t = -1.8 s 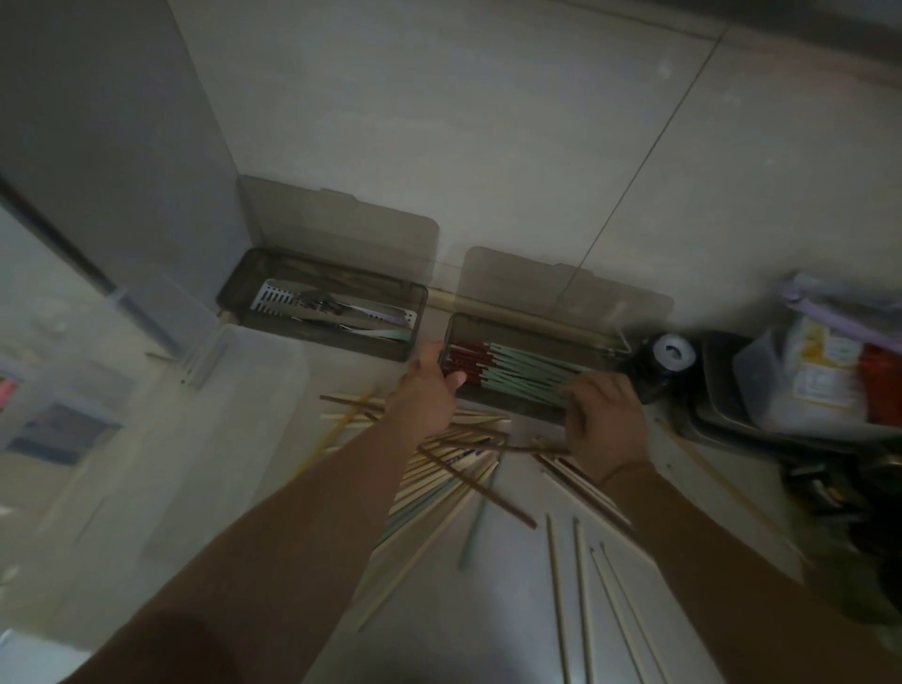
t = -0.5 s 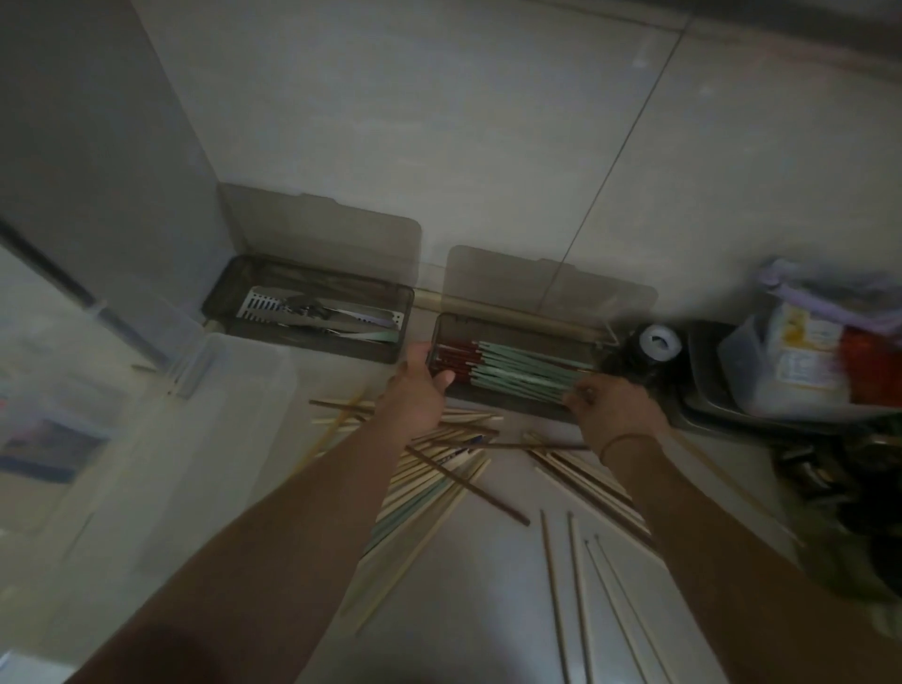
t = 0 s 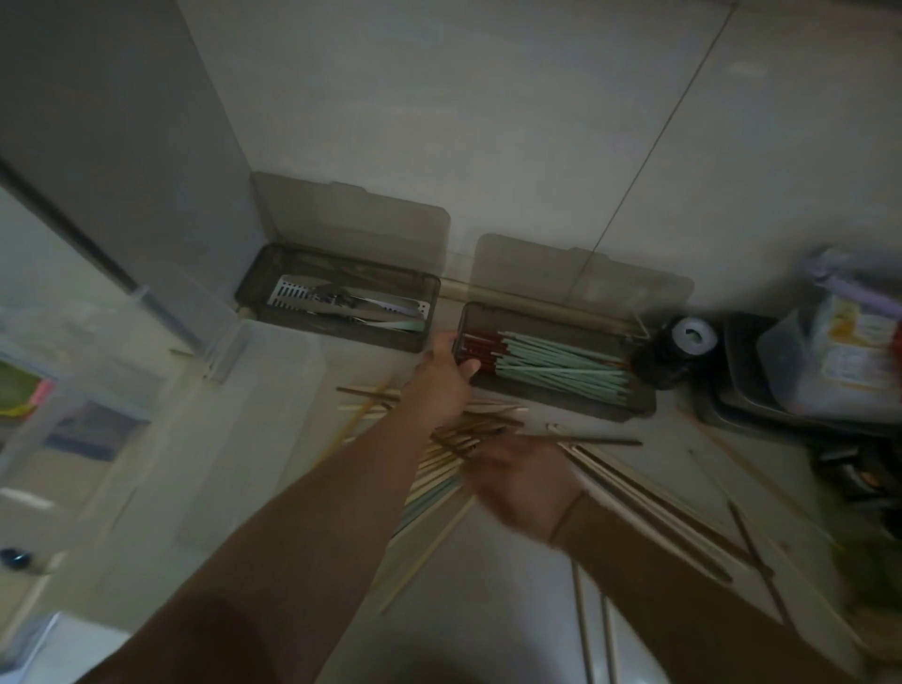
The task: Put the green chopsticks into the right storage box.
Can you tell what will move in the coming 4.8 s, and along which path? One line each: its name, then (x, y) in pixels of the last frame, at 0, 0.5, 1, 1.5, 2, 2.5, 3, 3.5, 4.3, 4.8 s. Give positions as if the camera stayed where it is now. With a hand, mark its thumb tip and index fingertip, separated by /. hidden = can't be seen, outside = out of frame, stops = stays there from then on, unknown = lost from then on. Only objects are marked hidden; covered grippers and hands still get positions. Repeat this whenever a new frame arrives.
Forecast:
green chopstick: (427, 508) (429, 539) (432, 553) (546, 393) (553, 363) hidden hidden hidden hidden hidden
green chopstick: (433, 492) (433, 492) (433, 492) (433, 492) (433, 492) (431, 493) (523, 466) (559, 370) hidden hidden
left hand: (472, 358)/(459, 337) (471, 359)/(457, 337) (470, 360)/(458, 338) (472, 361)/(460, 339) (471, 359)/(461, 337) (472, 359)/(459, 336) (473, 360)/(459, 336) (472, 359)/(462, 336) (447, 367)/(448, 355) (424, 514)/(429, 501)
right hand: (478, 474)/(471, 475) (455, 531)/(442, 528) (443, 551)/(431, 549) (561, 422)/(532, 390) (562, 372)/(557, 356) (430, 516)/(423, 517) (513, 471)/(507, 476) (563, 377)/(568, 381) (608, 394)/(633, 383) (585, 616)/(583, 600)

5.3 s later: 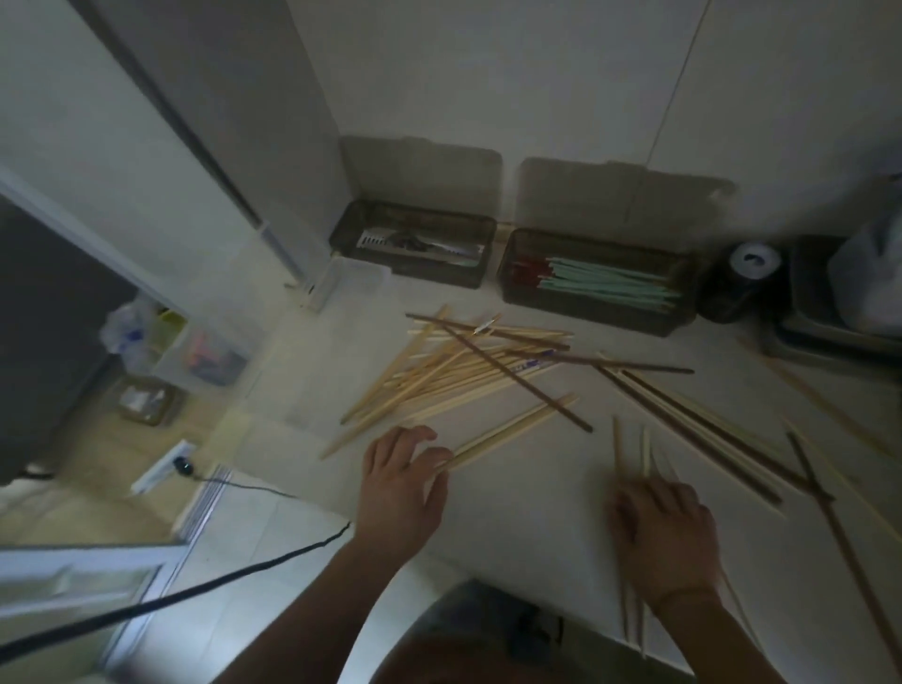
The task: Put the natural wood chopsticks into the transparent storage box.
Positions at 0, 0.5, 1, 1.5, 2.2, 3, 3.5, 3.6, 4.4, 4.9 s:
transparent storage box: (334, 346) (334, 346) (334, 346) (323, 368) (331, 376) stops
natural wood chopstick: (620, 522) (620, 522) (634, 492) (496, 436) (334, 374) (329, 383) stops
natural wood chopstick: hidden hidden (288, 356) (288, 356) (288, 356) (288, 356) (342, 369) (345, 353) (334, 344) (278, 344)
left hand: (443, 474)/(448, 458) (344, 405)/(344, 384) (300, 382)/(304, 361) (348, 423)/(352, 388) (271, 478)/(238, 480) (254, 288)/(218, 245) (355, 227)/(354, 201) (345, 251)/(356, 219) (302, 242)/(321, 236) (300, 237)/(317, 232)
right hand: (620, 510)/(624, 509) (622, 509)/(637, 518) (623, 496)/(625, 486) (490, 405)/(467, 384) (321, 363)/(334, 335) (449, 396)/(454, 391) (411, 384)/(428, 395) (413, 377)/(428, 386) (405, 408)/(394, 410) (349, 333)/(334, 308)

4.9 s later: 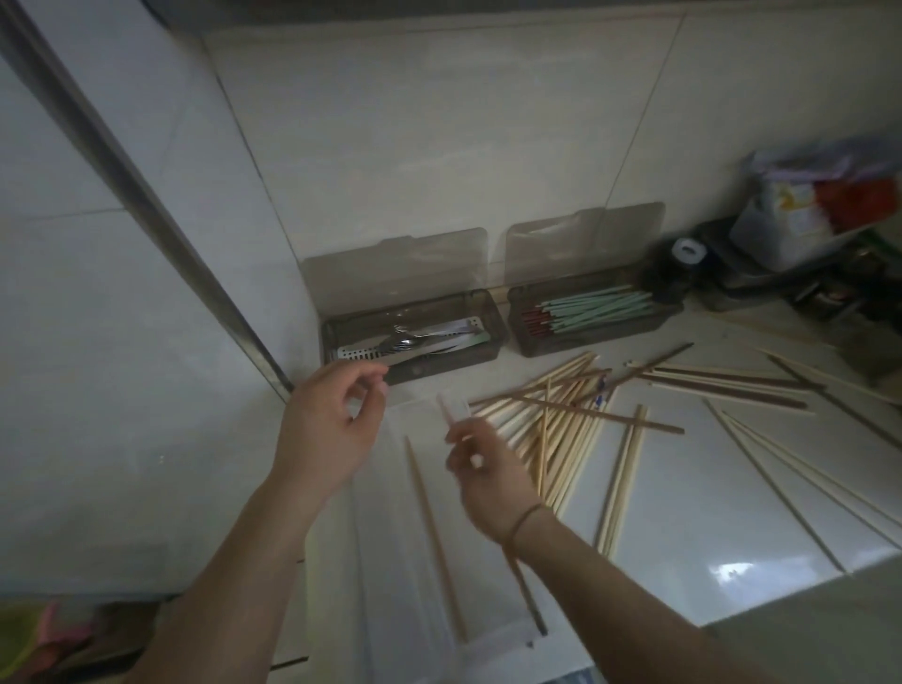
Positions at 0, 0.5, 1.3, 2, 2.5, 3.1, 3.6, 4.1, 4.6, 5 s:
natural wood chopstick: (490, 512) (436, 528) (450, 523) (450, 523) hidden hidden hidden hidden hidden hidden
natural wood chopstick: (615, 487) (615, 487) (613, 513) (514, 478) (451, 515) (441, 526) hidden hidden hidden hidden
natural wood chopstick: (623, 487) (623, 487) (623, 487) (623, 487) (623, 487) (623, 507) (590, 539) (543, 460) (464, 513) (451, 524)
right hand: (466, 460)/(444, 442) (439, 504)/(420, 500) (616, 499)/(614, 508) (518, 484)/(509, 487) (453, 516)/(442, 496) (621, 494)/(633, 501) (587, 526)/(602, 555) (552, 440)/(538, 461) (441, 508)/(429, 486) (456, 524)/(438, 498)

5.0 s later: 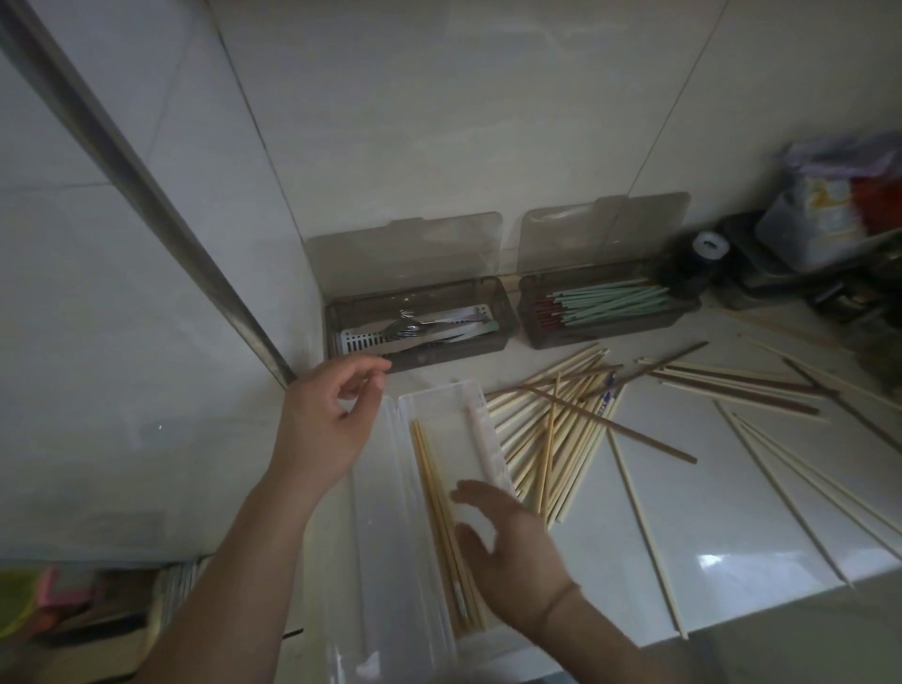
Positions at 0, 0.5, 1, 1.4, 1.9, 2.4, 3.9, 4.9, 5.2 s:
natural wood chopstick: (644, 526) (631, 531) (499, 497) (466, 515) (470, 526) hidden hidden hidden hidden
natural wood chopstick: hidden hidden hidden hidden (562, 543) (588, 526) hidden hidden hidden
natural wood chopstick: (548, 451) (548, 451) (548, 451) (548, 451) (548, 451) (548, 451) (550, 458) (583, 486) (475, 513)
left hand: (379, 377)/(388, 363) (382, 381)/(395, 368) (382, 381)/(392, 367) (376, 380)/(387, 368) (374, 377)/(386, 366) (389, 387)/(397, 373) (381, 397)/(391, 383) (384, 389)/(395, 374) (386, 389)/(398, 375)
right hand: (460, 522)/(441, 495) (633, 515)/(634, 522) (500, 506)/(478, 493) (452, 510)/(447, 487) (547, 448)/(545, 453) (587, 510)/(591, 489) (555, 454)/(549, 453) (577, 488)/(593, 517) (474, 517)/(460, 488)

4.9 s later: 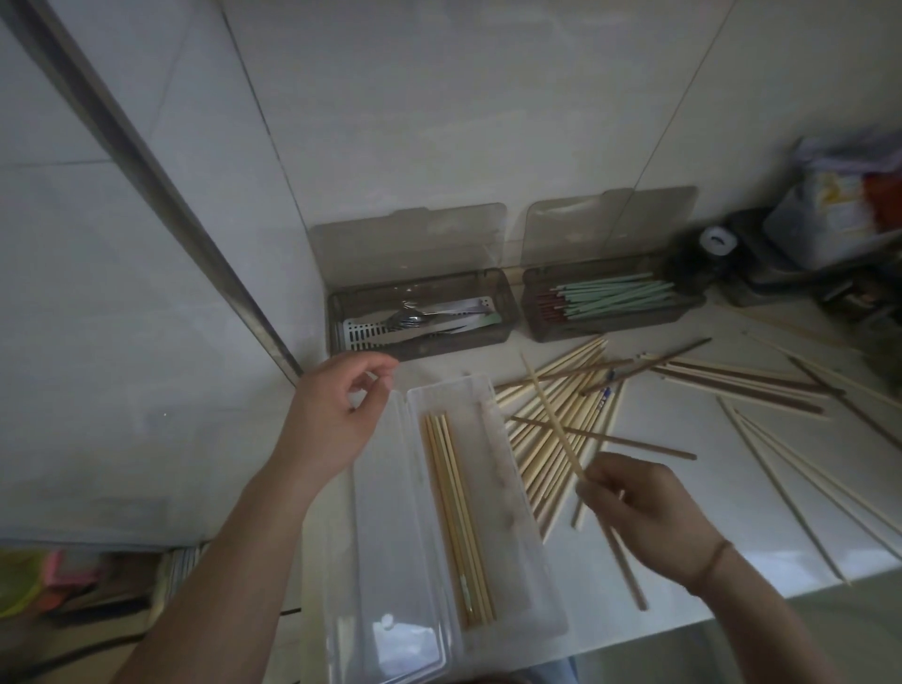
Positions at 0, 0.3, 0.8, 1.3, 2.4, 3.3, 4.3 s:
transparent storage box: (479, 515) (479, 515) (479, 515) (493, 517) (501, 510) (466, 540) (468, 541)
natural wood chopstick: (581, 477) (472, 501) (470, 513) hidden hidden hidden hidden
natural wood chopstick: (781, 488) (781, 488) (781, 488) (781, 488) (767, 475) (474, 514) (462, 532)
left hand: (385, 377)/(396, 363) (387, 378)/(399, 364) (384, 387)/(394, 369) (412, 392)/(417, 372) (412, 404)/(442, 380) (392, 423)/(421, 392) (379, 425)/(409, 390)
right hand: (576, 480)/(590, 508) (472, 506)/(458, 477) (468, 528)/(456, 506) (506, 525)/(504, 475) (769, 473)/(757, 476) (461, 551)/(457, 510) (527, 490)/(527, 492)

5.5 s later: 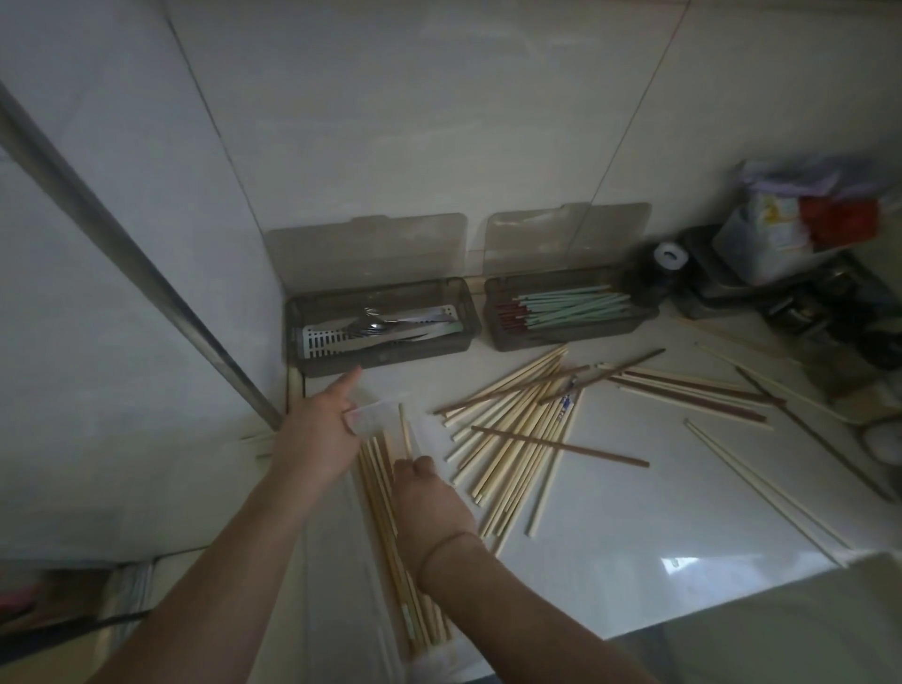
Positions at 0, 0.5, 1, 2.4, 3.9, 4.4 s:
transparent storage box: (416, 536) (420, 536) (418, 537) (422, 534) (429, 516) (446, 526)
natural wood chopstick: (423, 508) (417, 529) hidden hidden hidden hidden
natural wood chopstick: (555, 460) (555, 460) (558, 482) hidden hidden hidden
natural wood chopstick: (764, 494) (764, 494) (764, 494) (764, 494) (763, 495) (696, 426)
dark brown chopstick: (561, 446) (561, 446) (561, 446) (557, 499) (638, 471) (638, 471)
left hand: (352, 411)/(354, 358) (349, 410)/(354, 355) (349, 411)/(361, 364) (352, 415)/(373, 397) (359, 403)/(376, 391) (381, 401)/(386, 396)
right hand: (419, 506)/(402, 471) (507, 468)/(499, 464) (550, 501)/(556, 519) (490, 498)/(486, 490) (741, 489)/(752, 482) (691, 433)/(694, 430)

